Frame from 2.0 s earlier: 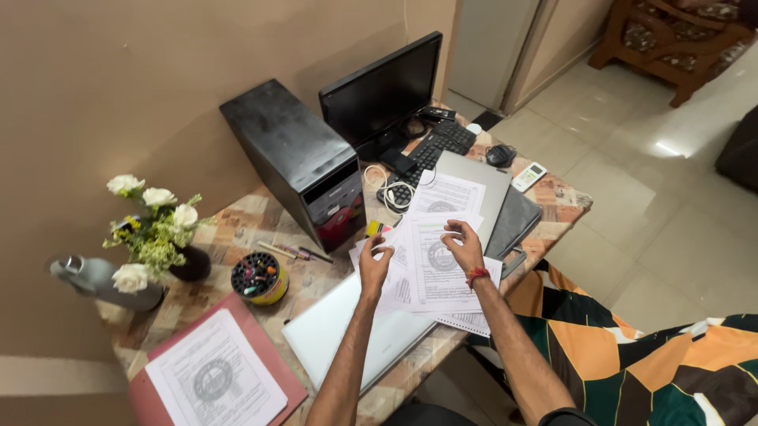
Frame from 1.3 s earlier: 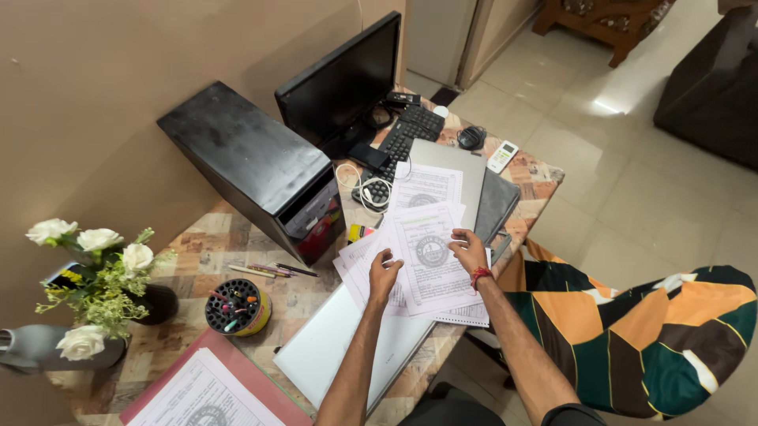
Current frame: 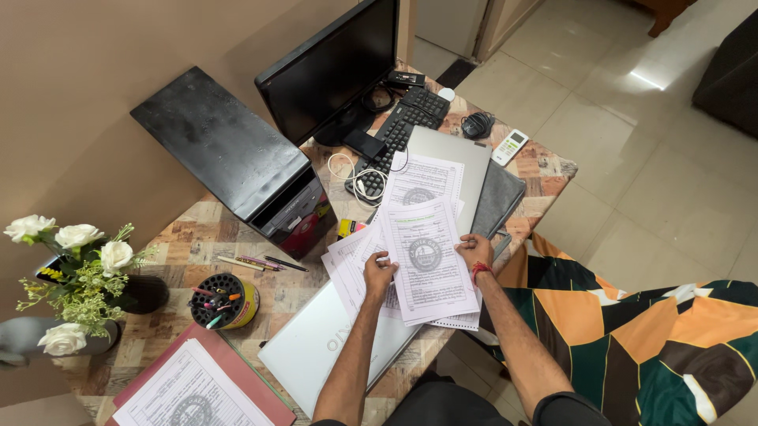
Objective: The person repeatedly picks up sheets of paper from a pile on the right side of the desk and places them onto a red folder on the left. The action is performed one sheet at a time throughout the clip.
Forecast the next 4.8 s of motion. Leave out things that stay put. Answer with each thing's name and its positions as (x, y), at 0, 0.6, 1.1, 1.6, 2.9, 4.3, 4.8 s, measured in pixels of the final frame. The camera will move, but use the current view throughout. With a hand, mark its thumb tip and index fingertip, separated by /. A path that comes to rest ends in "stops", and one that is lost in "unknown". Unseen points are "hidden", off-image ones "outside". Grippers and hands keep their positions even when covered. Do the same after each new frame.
printed sheet with green highlighted heading: (426, 259) (421, 251) (419, 245) (405, 249) (332, 285) (220, 381) (196, 395)
left hand: (397, 263)/(387, 252) (383, 254)/(377, 255) (379, 250)/(373, 252) (365, 258)/(360, 257) (294, 309)/(292, 308) (184, 417)/(183, 416) outside
right hand: (455, 246)/(461, 239) (456, 238)/(460, 236) (454, 231)/(457, 229) (440, 232)/(443, 228) (362, 253)/(363, 248) (254, 345)/(249, 328) (223, 356)/(218, 342)

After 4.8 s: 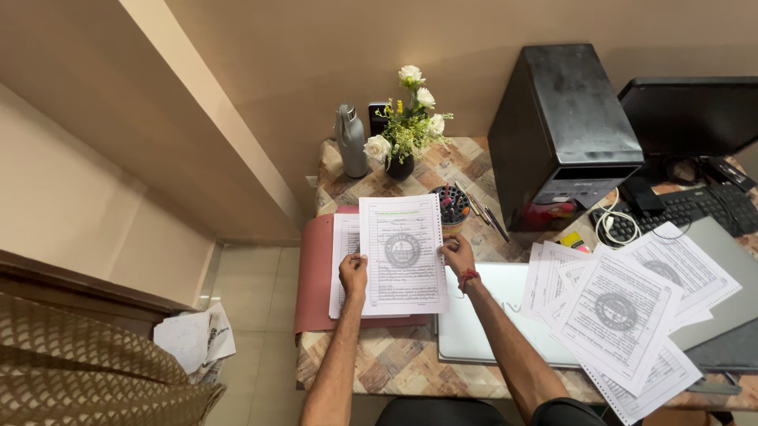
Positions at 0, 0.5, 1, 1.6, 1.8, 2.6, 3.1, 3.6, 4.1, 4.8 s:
printed sheet with green highlighted heading: (403, 253) (390, 251) (375, 254) (371, 266) stops
left hand: (365, 254)/(362, 254) (352, 253)/(349, 254) (337, 251)/(335, 251) (335, 267)/(333, 260) (332, 267)/(333, 261) (337, 269)/(335, 261) (342, 246)/(332, 232) (374, 228)/(367, 213) (434, 230)/(431, 214) (545, 274)/(544, 257)
right hand: (438, 247)/(440, 236) (424, 242)/(427, 232) (407, 246)/(410, 236) (400, 255)/(403, 247) (400, 254)/(404, 246) (390, 262)/(403, 250) (401, 242)/(414, 230) (437, 233)/(448, 222) (509, 252)/(523, 243) (629, 315)/(647, 308)

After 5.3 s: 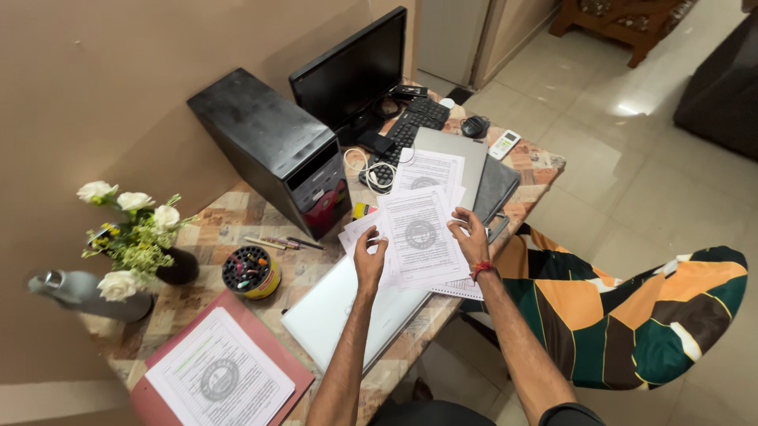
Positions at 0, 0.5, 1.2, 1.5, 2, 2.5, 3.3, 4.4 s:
printed sheet with dense text and round seal: (420, 237) (420, 237) (421, 233) (420, 235) (423, 238) (409, 235) (380, 243) (294, 304)
left hand: (385, 240)/(375, 228) (396, 232)/(389, 227) (398, 231)/(395, 240) (398, 231)/(395, 241) (400, 240)/(395, 239) (380, 244)/(376, 236) (351, 267)/(345, 259) (268, 336)/(261, 331)
right hand: (450, 225)/(456, 211) (451, 223)/(459, 213) (436, 239)/(453, 223) (440, 234)/(454, 219) (446, 230)/(455, 220) (439, 221)/(440, 218) (409, 225)/(407, 220) (322, 272)/(321, 266)

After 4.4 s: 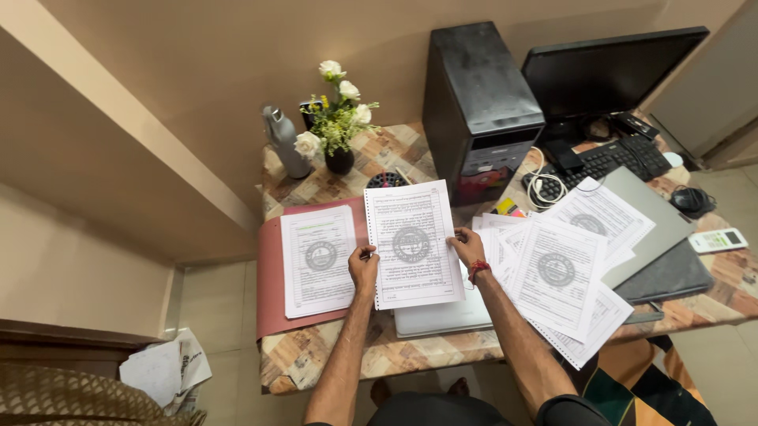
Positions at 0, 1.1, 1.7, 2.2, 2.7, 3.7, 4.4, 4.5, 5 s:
printed sheet with dense text and round seal: (410, 246) (342, 255) (330, 259) (329, 260) (330, 260) (332, 260) (330, 261) (331, 261) (328, 255)
left hand: (377, 256)/(375, 249) (306, 266)/(303, 256) (301, 266)/(291, 256) (307, 268)/(291, 258) (315, 276)/(294, 259) (311, 276)/(291, 259) stops
right hand: (448, 237)/(448, 232) (369, 244)/(370, 237) (356, 250)/(356, 235) (355, 248)/(352, 234) (353, 257)/(356, 241) (352, 259)/(356, 239) (351, 263)/(355, 241) (350, 264)/(355, 241) (349, 256)/(357, 240)

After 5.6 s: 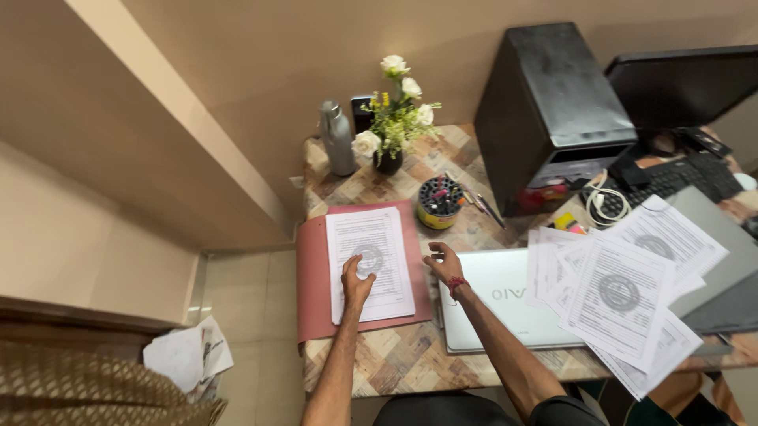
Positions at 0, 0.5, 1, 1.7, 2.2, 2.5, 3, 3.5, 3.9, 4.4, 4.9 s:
printed sheet with table and round seal: (618, 296) (618, 296) (618, 296) (618, 296) (622, 299) (619, 301) (620, 304) (618, 310) (597, 293) (556, 276) (508, 263)
left hand: (374, 271)/(361, 251) (434, 269)/(429, 246) (505, 274)/(504, 251) (591, 293)/(586, 269) (603, 310)/(598, 288) (603, 305)/(598, 285) (591, 298)/(587, 277) (579, 290)/(586, 281) (554, 276)/(563, 268) (517, 266)/(516, 254) (468, 261)/(467, 252)
right hand: (424, 258)/(429, 244) (485, 267)/(493, 256) (555, 278)/(566, 267) (642, 304)/(654, 299) (645, 318)/(666, 317) (647, 319)/(665, 320) (650, 326)/(656, 328) (652, 329)/(648, 327) (629, 311)/(625, 303) (587, 284)/(581, 278) (539, 266)/(538, 256)

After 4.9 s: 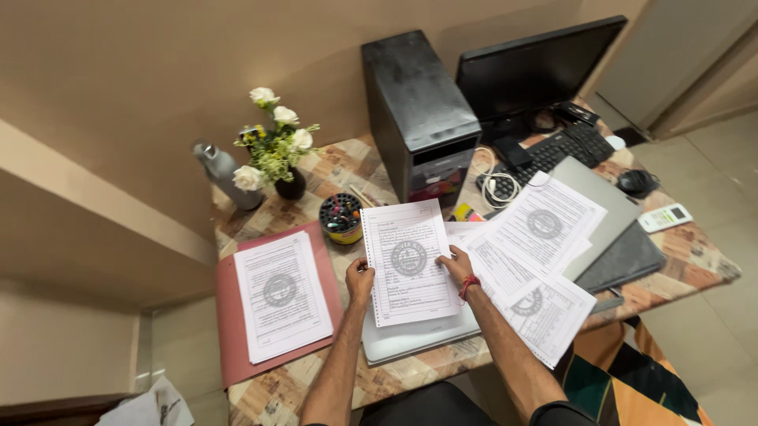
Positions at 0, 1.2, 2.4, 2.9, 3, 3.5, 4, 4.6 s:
printed sheet with table and round seal: (409, 262) (303, 271) (286, 290) stops
left hand: (372, 267)/(370, 259) (268, 285)/(264, 278) (256, 303)/(246, 295) (255, 302)/(245, 293) (255, 301)/(241, 294) (279, 276)/(267, 262) (342, 251)/(336, 233) (429, 244)/(425, 224)
right hand: (436, 258)/(436, 248) (329, 263)/(332, 253) (310, 287)/(315, 266) (309, 288)/(316, 269) (311, 286)/(317, 268) (336, 266)/(343, 250) (401, 250)/(410, 235) (491, 253)/(504, 237)

